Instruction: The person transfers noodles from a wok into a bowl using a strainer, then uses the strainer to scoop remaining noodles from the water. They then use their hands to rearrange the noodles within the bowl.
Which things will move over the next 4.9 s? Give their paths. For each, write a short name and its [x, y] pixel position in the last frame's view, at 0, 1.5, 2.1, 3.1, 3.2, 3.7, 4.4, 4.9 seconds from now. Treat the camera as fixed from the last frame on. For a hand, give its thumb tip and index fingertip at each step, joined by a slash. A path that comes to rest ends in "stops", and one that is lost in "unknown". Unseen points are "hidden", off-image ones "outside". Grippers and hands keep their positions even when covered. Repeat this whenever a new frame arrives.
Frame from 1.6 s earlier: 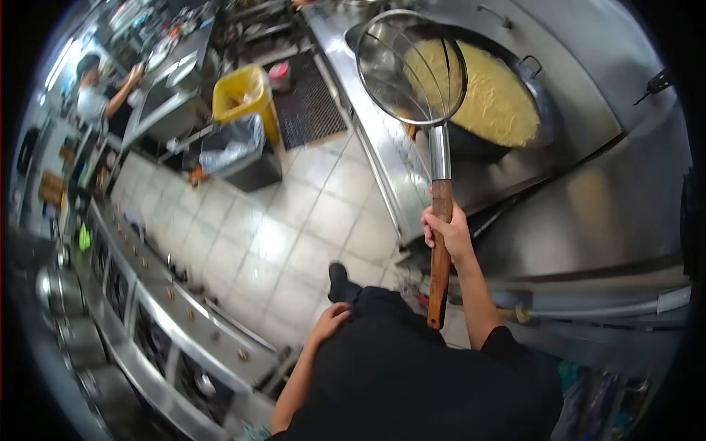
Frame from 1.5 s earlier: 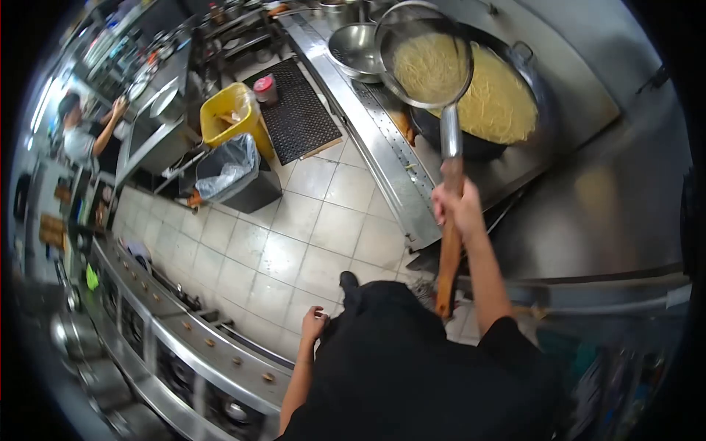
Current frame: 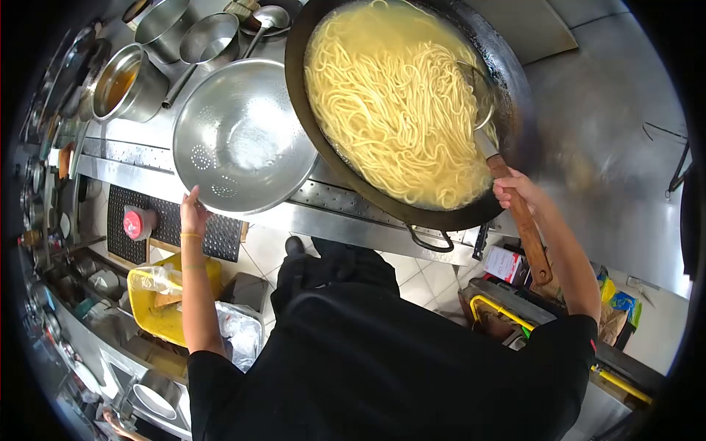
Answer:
wire mesh strainer with wooden handle: [482, 139] [346, 198] [168, 297] [196, 210] [178, 243] [250, 302] [512, 154] [519, 138]
cooked yellow noodles: [395, 116] [350, 87] [222, 128] [252, 132] [239, 143] [230, 167] [276, 132] [276, 132]
left hand: [197, 186]/[200, 182] [413, 381]/[419, 359] outside [197, 322]/[204, 315] [199, 317]/[204, 312] [215, 290]/[220, 287] [253, 294]/[255, 290] [315, 205]/[316, 184]
right hand: [498, 179]/[495, 169] [387, 221]/[358, 210] [235, 305]/[221, 287] [193, 198]/[194, 206] [169, 224]/[174, 234] outside/[365, 370] [522, 214]/[526, 203] [538, 197]/[537, 185]

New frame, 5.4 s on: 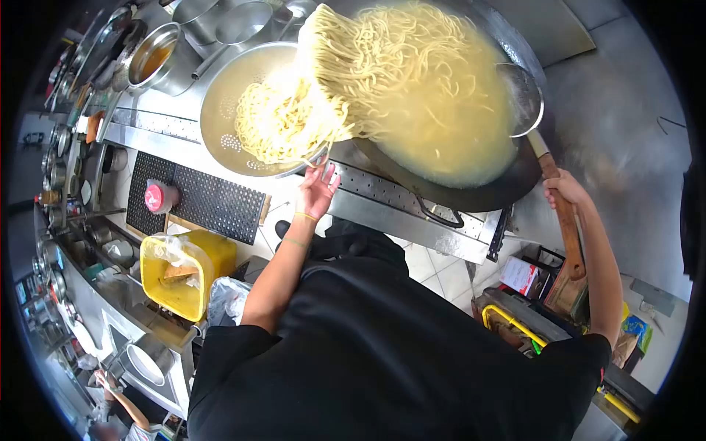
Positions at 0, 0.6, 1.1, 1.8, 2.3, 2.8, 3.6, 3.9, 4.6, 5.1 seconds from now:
wire mesh strainer with wooden handle: [534, 137] [450, 150] [373, 149] [236, 163] [286, 134] [297, 93] [503, 67] [518, 122] [516, 188] [434, 314]
cooked yellow noodles: [303, 108] [303, 108] [332, 94] [280, 101] [271, 118] [278, 118] stops
left hand: [318, 169]/[316, 155] [210, 196]/[214, 186] [240, 239]/[244, 232] [223, 261]/[228, 258] [238, 296]/[242, 296] [227, 253]/[227, 255] [335, 177]/[347, 176] [331, 164]/[341, 158] [280, 251]/[279, 245] [239, 265]/[243, 263]
right hand: [547, 179]/[547, 170] [480, 192]/[469, 184] [413, 204]/[398, 196] [244, 268]/[257, 238] [297, 218]/[317, 189] [350, 222]/[351, 177] [502, 199]/[523, 163] [530, 204]/[535, 178] [525, 295]/[536, 254] [393, 382]/[422, 362]

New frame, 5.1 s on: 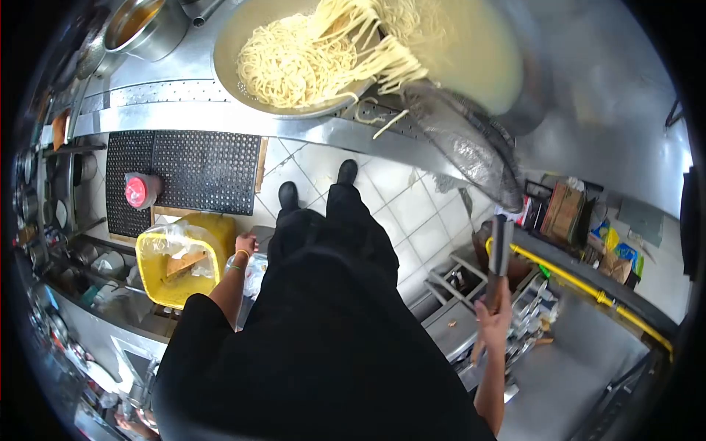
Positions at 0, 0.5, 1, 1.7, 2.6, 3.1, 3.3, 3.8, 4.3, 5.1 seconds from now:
wire mesh strainer with wooden handle: [503, 226] [432, 206] [412, 183] [405, 174] [419, 209] [467, 118] [528, 62] [547, 126] [468, 4] outside
left hand: [252, 235]/[256, 232] [252, 242]/[256, 235] [255, 291]/[254, 283] [265, 287]/[265, 279] [270, 268]/[269, 263] [251, 239]/[256, 234] [242, 216]/[248, 210] [250, 222]/[257, 215] [253, 223]/[258, 218] [233, 229]/[238, 224]
right hand: [480, 301]/[502, 273] [418, 252]/[420, 239] [402, 228]/[403, 212] [391, 211]/[393, 198] [442, 265]/[432, 248] [506, 209]/[507, 206] [536, 144]/[541, 104] [552, 230]/[562, 180] [483, 60]/[478, 70] [507, 59]/[513, 19]

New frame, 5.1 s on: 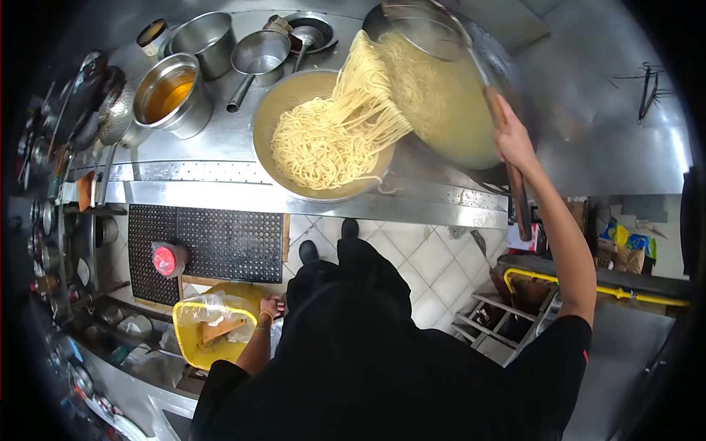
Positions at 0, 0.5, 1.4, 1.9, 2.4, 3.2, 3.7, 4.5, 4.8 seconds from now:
wire mesh strainer with wooden handle: [475, 60] [476, 117] [523, 112] [467, 124] [467, 130] hidden hidden [494, 103] [548, 127]
cooked yellow noodles: [329, 137] [329, 137] [329, 137] [329, 137] [363, 117] [366, 120] [369, 111] [341, 129] [341, 129]
left hand: [274, 297]/[278, 293] [288, 290]/[292, 283] [327, 311]/[328, 305] [290, 219]/[275, 215] [287, 175]/[282, 181] [329, 242]/[332, 236] [309, 307]/[313, 303] [314, 307]/[315, 305] [317, 317]/[316, 316]
right hand: [499, 131]/[499, 93] [512, 213]/[512, 166] [534, 155]/[532, 136] [495, 150]/[489, 145] [499, 159]/[487, 152] [505, 167]/[487, 159] [522, 178]/[505, 161] [523, 185]/[513, 133] [514, 192]/[526, 167]

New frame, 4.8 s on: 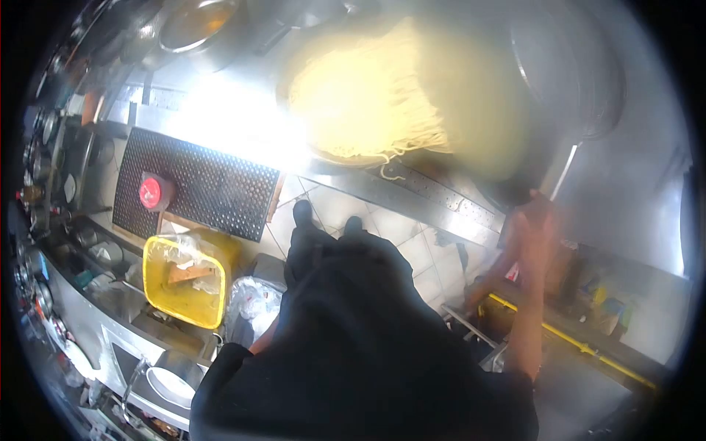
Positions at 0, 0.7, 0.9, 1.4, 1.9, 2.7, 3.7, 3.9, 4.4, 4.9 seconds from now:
wire mesh strainer with wooden handle: [570, 158] [530, 113] [512, 112] [487, 114] [472, 104] [560, 187] [489, 133] [483, 125] [524, 189] [529, 129]
cooked yellow noodles: [360, 97] [360, 97] [360, 97] [382, 91] [369, 91] [353, 102] stops
left hand: [285, 285]/[285, 284] [328, 300]/[328, 297] [334, 307]/[332, 305] [324, 288]/[324, 281] [276, 286]/[279, 278] [278, 294]/[280, 291] [282, 293]/[284, 289] [269, 284]/[274, 279] [269, 278]/[275, 271] [267, 266]/[273, 261]
right hand: [519, 210]/[537, 190] [523, 128]/[524, 128] [509, 131]/[508, 129] [507, 144]/[495, 138] [499, 149]/[490, 140] [556, 212]/[558, 214] [502, 172]/[495, 167] [489, 187]/[490, 168] [518, 226]/[522, 216] [531, 199]/[529, 183]

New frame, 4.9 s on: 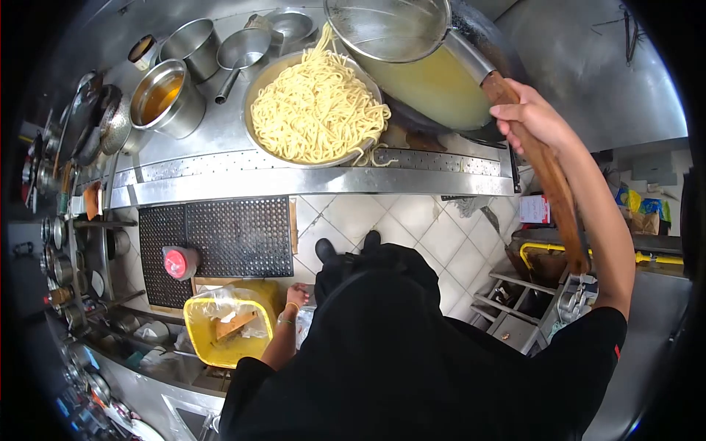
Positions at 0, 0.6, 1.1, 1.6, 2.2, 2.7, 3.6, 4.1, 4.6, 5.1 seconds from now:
wire mesh strainer with wooden handle: [459, 46] [499, 54] [434, 45] [414, 26] [439, 42] [540, 95] [476, 102] [441, 82] [373, 66] [521, 48]
left hand: [302, 290]/[306, 283] [335, 300]/[337, 294] [365, 286]/[362, 283] [317, 285]/[319, 275] [299, 277]/[303, 266] [298, 308]/[302, 303] [373, 286]/[371, 278] [333, 282]/[333, 273] [293, 299]/[292, 289] [232, 139]/[223, 124]
right hand: [495, 106]/[489, 94] [505, 70]/[507, 72] [454, 65]/[448, 66] [460, 74]/[453, 58] [470, 93]/[467, 80] [544, 109]/[546, 111] [504, 111]/[496, 117] [483, 102]/[468, 106] [420, 119]/[414, 95] [531, 98]/[532, 87]

